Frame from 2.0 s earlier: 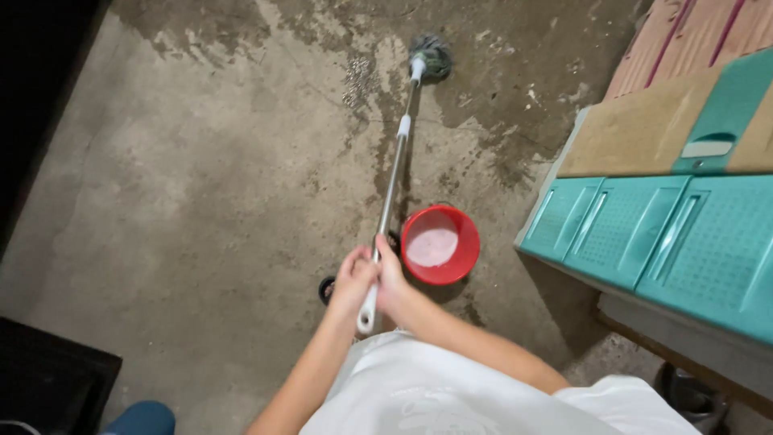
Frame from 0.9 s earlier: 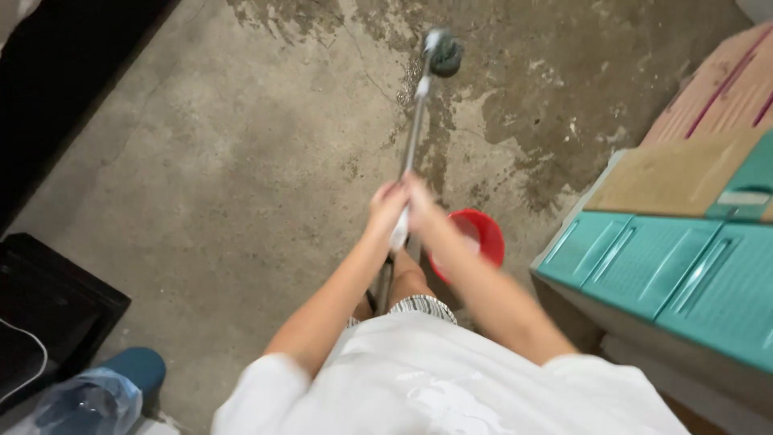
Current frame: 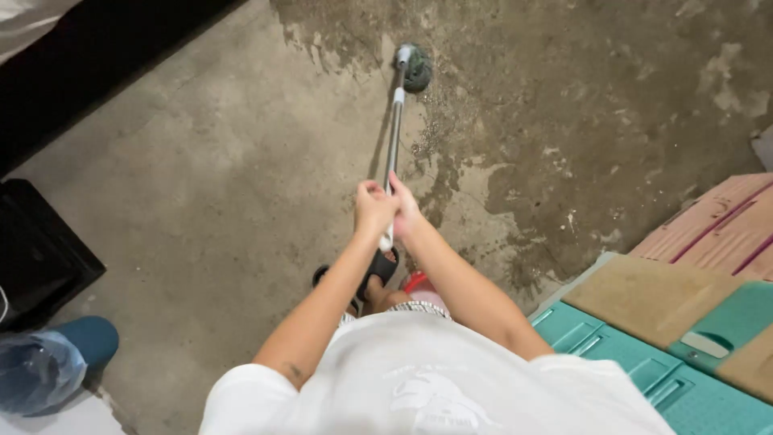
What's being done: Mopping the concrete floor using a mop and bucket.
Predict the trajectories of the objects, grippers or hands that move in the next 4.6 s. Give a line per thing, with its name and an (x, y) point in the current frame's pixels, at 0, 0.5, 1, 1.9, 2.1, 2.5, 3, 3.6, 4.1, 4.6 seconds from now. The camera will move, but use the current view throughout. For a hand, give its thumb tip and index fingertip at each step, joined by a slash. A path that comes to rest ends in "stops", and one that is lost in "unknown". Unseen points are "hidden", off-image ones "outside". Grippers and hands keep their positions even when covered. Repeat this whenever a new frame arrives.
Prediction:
mop with metal handle and gray-green head: (395, 135) (387, 141) (416, 141) (400, 90) (371, 94) (298, 79) (272, 62) (257, 73) (241, 76) (248, 106)
left hand: (397, 200)/(374, 185) (416, 195)/(409, 198) (457, 187)/(440, 173) (422, 140)/(424, 146) (393, 137)/(395, 140) (338, 120)/(343, 132) (312, 86)/(310, 91) (295, 124)/(306, 122) (293, 142)/(296, 137) (298, 164)/(303, 160)
right hand: (390, 170)/(375, 188) (395, 187)/(395, 202) (446, 174)/(434, 184) (412, 127)/(415, 145) (384, 124)/(386, 145) (337, 118)/(330, 129) (305, 96)/(303, 105) (293, 120)/(290, 133) (285, 137)/(285, 150) (295, 156)/(298, 177)

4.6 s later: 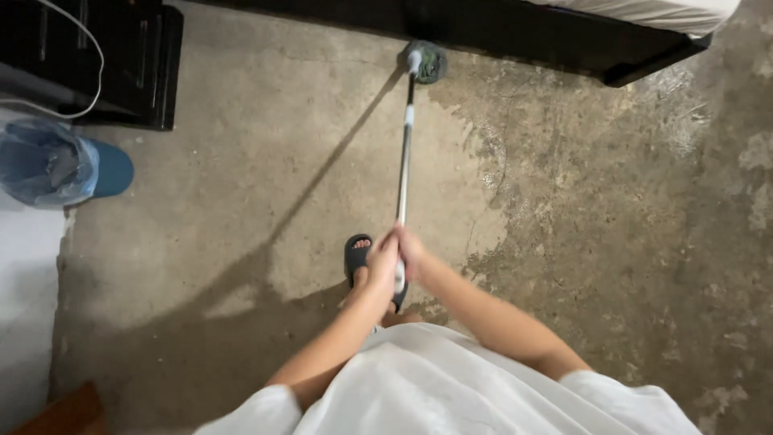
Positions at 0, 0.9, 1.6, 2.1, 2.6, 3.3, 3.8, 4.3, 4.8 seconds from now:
mop with metal handle and gray-green head: (406, 163) (369, 144) (350, 140) (324, 153) (290, 152) (319, 143) (361, 128) (352, 116) (314, 115)
left hand: (394, 232)/(398, 230) (382, 232)/(370, 221) (352, 224)/(350, 218) (332, 240)/(329, 231) (307, 234)/(305, 225) (355, 221)/(353, 210) (375, 192)/(374, 191) (363, 178)/(361, 166) (333, 185)/(331, 182)
right hand: (396, 223)/(383, 237) (377, 213)/(373, 236) (348, 212)/(337, 225) (330, 221)/(321, 234) (306, 220)/(303, 237) (350, 208)/(344, 216) (370, 182)/(360, 189) (354, 166)/(348, 175) (333, 174)/(323, 190)

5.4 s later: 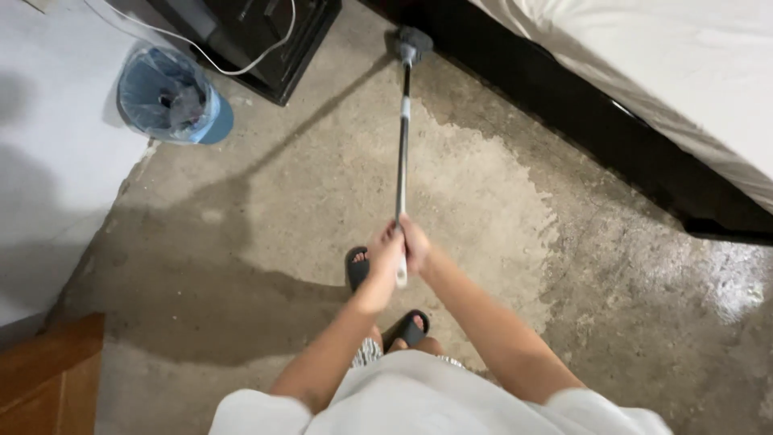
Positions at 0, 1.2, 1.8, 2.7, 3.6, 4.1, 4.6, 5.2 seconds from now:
mop with metal handle and gray-green head: (403, 155) (396, 134) (395, 125) (398, 117) (390, 116) (384, 134) (361, 192) (383, 217)
left hand: (401, 228)/(400, 220) (412, 221)/(404, 211) (410, 211)/(400, 196) (397, 195)/(394, 189) (383, 198)/(383, 194) (376, 204)/(377, 199) (361, 275)/(354, 262) (378, 301)/(368, 285)
right hand: (402, 213)/(391, 230) (412, 203)/(403, 222) (409, 202)/(401, 206) (402, 182)/(390, 195) (389, 185)/(380, 197) (380, 193)/(371, 201) (361, 261)/(349, 271) (377, 288)/(366, 296)

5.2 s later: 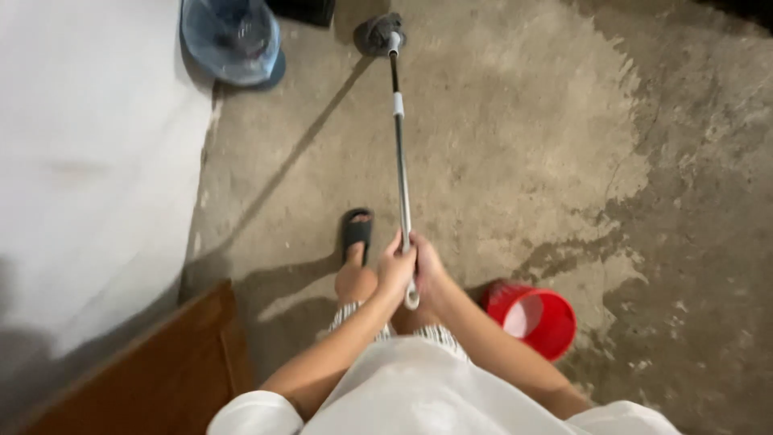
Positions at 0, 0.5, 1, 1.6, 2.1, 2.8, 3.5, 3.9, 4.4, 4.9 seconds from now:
mop with metal handle and gray-green head: (401, 157) (403, 150) (416, 115) (448, 90) (479, 105) (521, 112) (545, 149) (533, 134) (500, 168) (474, 136)
left hand: (415, 244)/(404, 229) (403, 263)/(392, 242) (413, 210)/(405, 188) (435, 176)/(432, 154) (470, 189)/(462, 163) (504, 189)/(497, 161) (490, 242)/(489, 222) (500, 204)/(499, 194) (470, 261)/(466, 237) (437, 218)/(437, 202)
right hand: (410, 232)/(400, 242) (405, 243)/(392, 249) (412, 200)/(402, 201) (437, 165)/(427, 167) (471, 175)/(459, 176) (500, 177)/(490, 177) (494, 233)/(483, 233) (498, 201)/(485, 202) (474, 242)/(455, 243) (444, 205)/(436, 204)

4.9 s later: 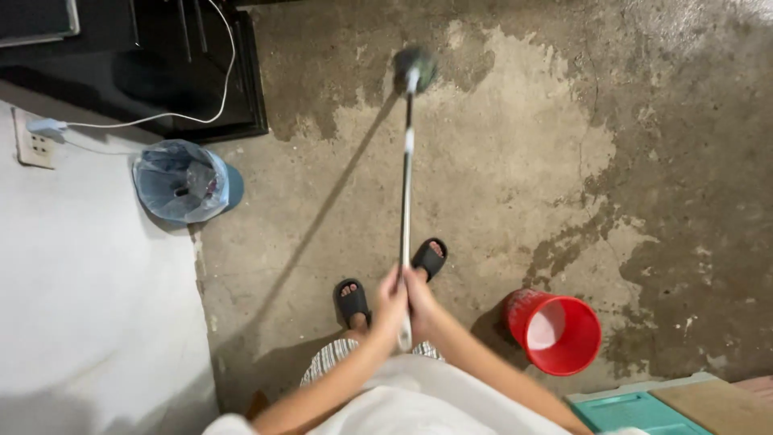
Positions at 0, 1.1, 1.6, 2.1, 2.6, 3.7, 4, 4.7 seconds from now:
mop with metal handle and gray-green head: (407, 196) (444, 153) (475, 121) (478, 177) (473, 190) (527, 123) (495, 203) (519, 211)
left hand: (406, 279)/(401, 264) (490, 241)/(462, 211) (480, 192)/(468, 171) (482, 287)/(466, 247) (475, 311)/(456, 270) (505, 203)/(501, 182) (477, 291)/(474, 261) (495, 304)/(489, 269)
right hand: (406, 266)/(399, 268) (480, 228)/(473, 235) (479, 188)/(468, 191) (476, 272)/(465, 277) (473, 300)/(461, 301) (505, 187)/(495, 193) (481, 274)/(460, 274) (498, 291)/(487, 290)

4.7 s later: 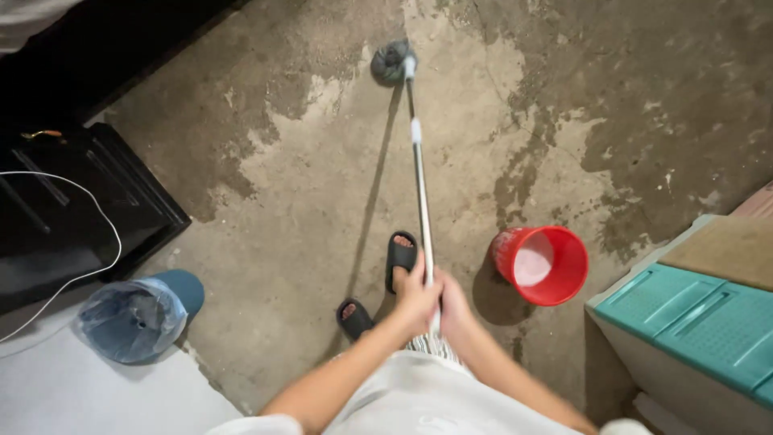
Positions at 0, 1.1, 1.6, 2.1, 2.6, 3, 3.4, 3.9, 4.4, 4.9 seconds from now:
mop with metal handle and gray-green head: (420, 187) (446, 187) (470, 163) (509, 159) (523, 174) (492, 216) (512, 195) (538, 225) (609, 271) (619, 266)
left hand: (441, 284)/(423, 252) (458, 293)/(439, 260) (473, 264)/(454, 226) (488, 248)/(478, 212) (513, 248)/(504, 221) (478, 305)/(470, 269) (493, 292)/(483, 253) (531, 297)/(526, 278) (607, 332)/(608, 342) (604, 314)/(589, 285)
right hand: (436, 272)/(425, 277) (456, 286)/(445, 286) (463, 256)/(451, 256) (483, 241)/(476, 244) (505, 239)/(497, 242) (468, 294)/(458, 297) (489, 280)/(482, 284) (541, 295)/(542, 303) (591, 359)/(587, 363) (618, 332)/(603, 335)

